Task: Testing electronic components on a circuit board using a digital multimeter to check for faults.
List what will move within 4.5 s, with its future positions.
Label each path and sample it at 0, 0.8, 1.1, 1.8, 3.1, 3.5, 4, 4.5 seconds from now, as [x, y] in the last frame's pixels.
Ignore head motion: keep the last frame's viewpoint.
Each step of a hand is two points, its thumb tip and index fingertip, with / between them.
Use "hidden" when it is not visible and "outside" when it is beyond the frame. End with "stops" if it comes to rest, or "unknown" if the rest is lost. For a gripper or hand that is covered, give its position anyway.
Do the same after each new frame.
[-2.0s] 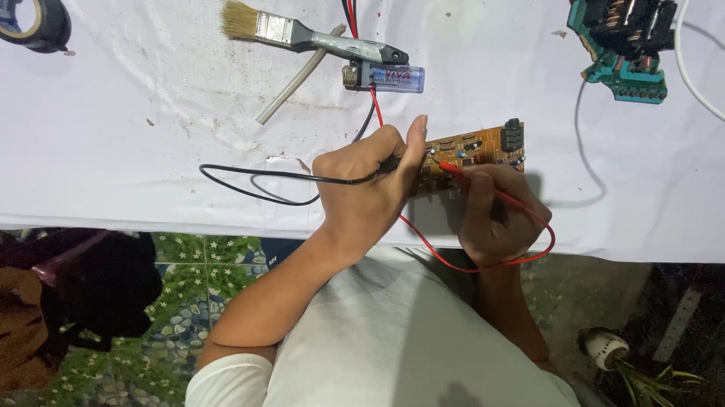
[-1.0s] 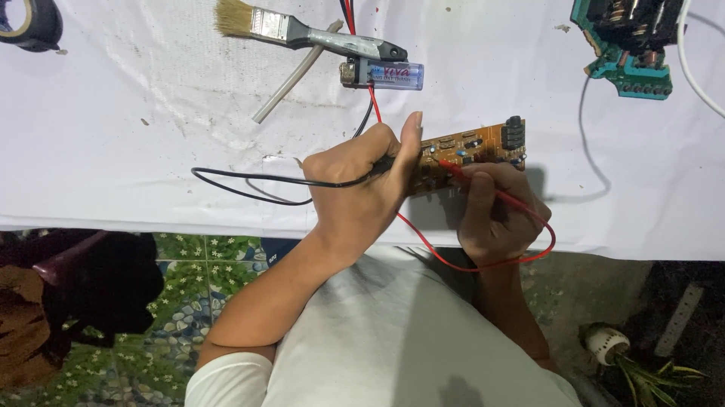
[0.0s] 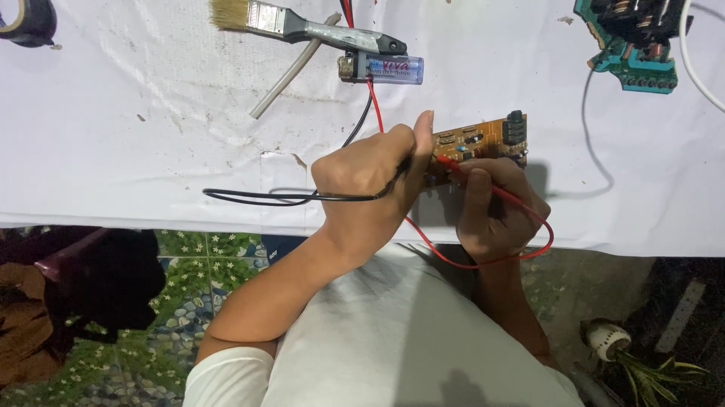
red multimeter probe: [480, 180] [480, 178] [482, 175] [478, 184] [477, 181] [478, 180] [513, 189] [527, 170]
black multimeter probe: [402, 167] [393, 158] [384, 148] [379, 154] [396, 157] [399, 157] [400, 174] [432, 160]
left hand: [427, 123]/[389, 180] [430, 117]/[382, 164] [423, 108]/[374, 157] [419, 112]/[387, 173] [425, 111]/[395, 169] [420, 108]/[398, 168] [438, 132]/[404, 184] [478, 117]/[429, 168]
right hand: [483, 171]/[469, 169] [483, 166]/[467, 167] [486, 162]/[467, 166] [483, 164]/[459, 168] [477, 162]/[460, 169] [478, 158]/[460, 168] [523, 170]/[495, 177] [540, 149]/[511, 155]

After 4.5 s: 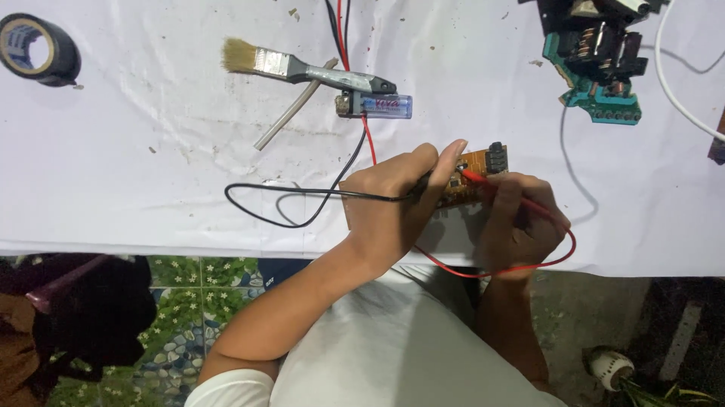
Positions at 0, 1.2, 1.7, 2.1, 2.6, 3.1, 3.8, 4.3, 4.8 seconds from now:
black multimeter probe: [419, 187] [425, 177] [424, 175] [423, 175] [420, 177] [421, 176] [420, 176] [416, 177] [413, 172]
left hand: [458, 149]/[417, 194] [462, 141]/[422, 189] [457, 141]/[417, 185] [455, 142]/[417, 188] [456, 140]/[417, 186] [458, 142]/[420, 188] [453, 141]/[416, 187] [447, 146]/[412, 190] [440, 141]/[408, 183]
right hand: [517, 177]/[493, 182] [509, 180]/[486, 191] [507, 181]/[482, 195] [513, 185]/[488, 192] [499, 186]/[480, 193] [499, 187]/[480, 195] [500, 185]/[479, 191] [501, 182]/[479, 191] [509, 170]/[482, 185]

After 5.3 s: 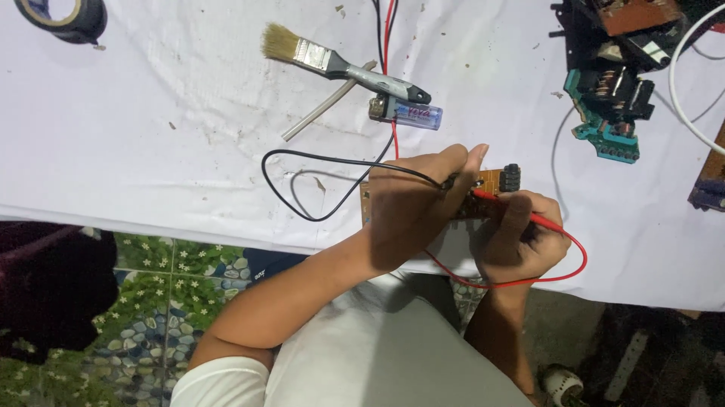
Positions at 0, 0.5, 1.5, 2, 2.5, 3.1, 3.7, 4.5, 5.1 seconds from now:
black multimeter probe: [449, 183] [446, 183] [444, 184] [442, 184] [441, 180] [442, 182] [437, 180] [447, 184] [436, 196]
left hand: [481, 163]/[449, 186] [471, 161]/[446, 183] [469, 150]/[445, 177] [476, 149]/[448, 175] [478, 150]/[450, 178] [475, 152]/[448, 181] [475, 155]/[442, 187] [480, 158]/[445, 189] [477, 164]/[440, 200]

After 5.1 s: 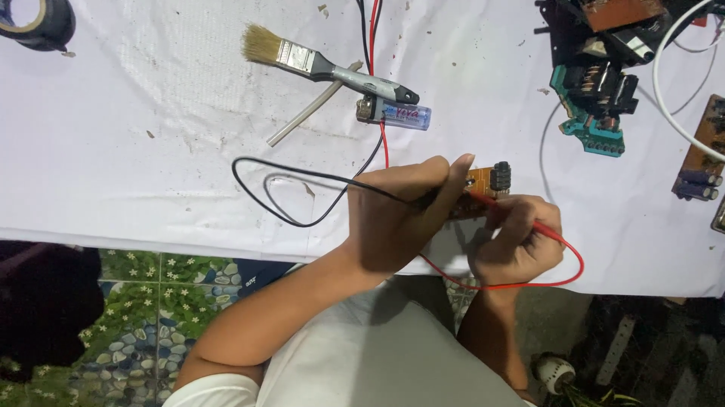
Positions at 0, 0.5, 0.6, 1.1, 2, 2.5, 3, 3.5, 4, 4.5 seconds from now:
red multimeter probe: [517, 216] [516, 239] [517, 240] [528, 241] stops
black multimeter probe: [426, 201] [433, 227] [433, 235] [460, 229] [470, 224] [471, 221] [475, 221] [463, 221] [471, 221] [469, 220]
left hand: [466, 167]/[430, 204] [465, 191]/[436, 226] [469, 196]/[445, 229] [501, 202]/[467, 228] [513, 203]/[466, 230] [514, 197]/[468, 228] [514, 198]/[473, 226] [500, 193]/[461, 227] [508, 199]/[469, 227] [504, 196]/[467, 225]
right hand: [528, 202]/[495, 210] [529, 226]/[498, 232] [532, 228]/[500, 232] [546, 227]/[513, 232] [546, 230]/[514, 232] [548, 230]/[515, 232] [538, 227]/[511, 231] stops

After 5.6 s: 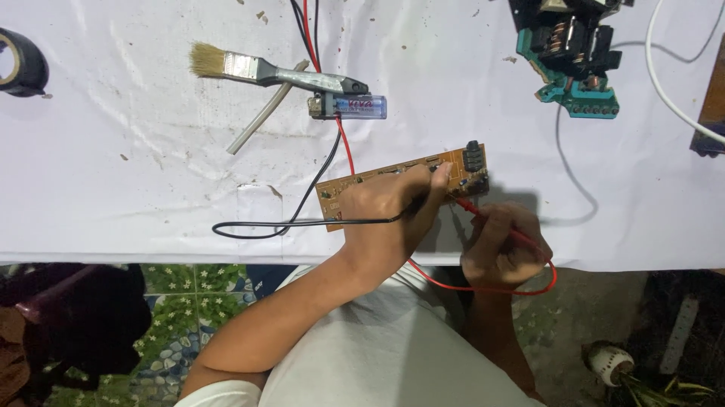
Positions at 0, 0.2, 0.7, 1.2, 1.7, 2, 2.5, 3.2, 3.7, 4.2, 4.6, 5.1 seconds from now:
red multimeter probe: [501, 227] [498, 228] [498, 225] [496, 225] [495, 227] [493, 226] [494, 229] [487, 229] [485, 228] [486, 231] [485, 223] [483, 221]
black multimeter probe: [415, 207] [411, 206] [412, 205] [410, 205] [409, 206] [408, 207] [397, 206] [395, 206] [400, 203] [399, 206] [395, 198] [402, 191]
left hand: [446, 175]/[415, 211] [442, 174]/[415, 208] [442, 174]/[413, 211] [441, 173]/[410, 211] [441, 172]/[411, 212] [440, 174]/[408, 213] [427, 175]/[397, 213] [426, 172]/[396, 212] [430, 172]/[401, 210] [428, 171]/[400, 211] [424, 161]/[392, 207] [431, 156]/[398, 201]
right hand: [507, 205]/[486, 212] [508, 209]/[488, 211] [507, 205]/[485, 211] [501, 204]/[480, 214] [503, 206]/[481, 214] [499, 206]/[480, 215] [499, 210]/[477, 219] [492, 206]/[472, 217] [490, 207]/[472, 214] [492, 209]/[473, 217] [489, 205]/[471, 215] [487, 203]/[468, 211]

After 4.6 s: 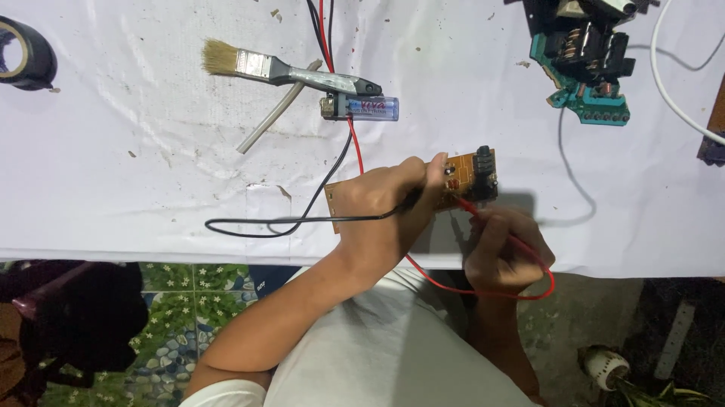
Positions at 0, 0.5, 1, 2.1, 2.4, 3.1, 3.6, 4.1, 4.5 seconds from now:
red multimeter probe: [496, 227] [495, 225] [496, 223] [510, 216] [510, 218] [508, 215] [511, 214] [507, 198] [505, 194]
black multimeter probe: [410, 200] [417, 194] [418, 193] [434, 205] [436, 222] [429, 226] [419, 221] [405, 197] [416, 189]
left hand: [441, 163]/[407, 209] [447, 158]/[412, 203] [447, 158]/[414, 204] [464, 172]/[431, 211] [463, 179]/[438, 216] [460, 179]/[434, 220] [444, 176]/[426, 219] [433, 147]/[407, 207] [443, 145]/[415, 198]
right hand: [501, 209]/[483, 218] [499, 207]/[479, 214] [501, 206]/[482, 212] [513, 202]/[493, 204] [512, 201]/[492, 201] [514, 197]/[493, 201] [519, 199]/[496, 200] [517, 180]/[492, 185] [515, 182]/[489, 183]

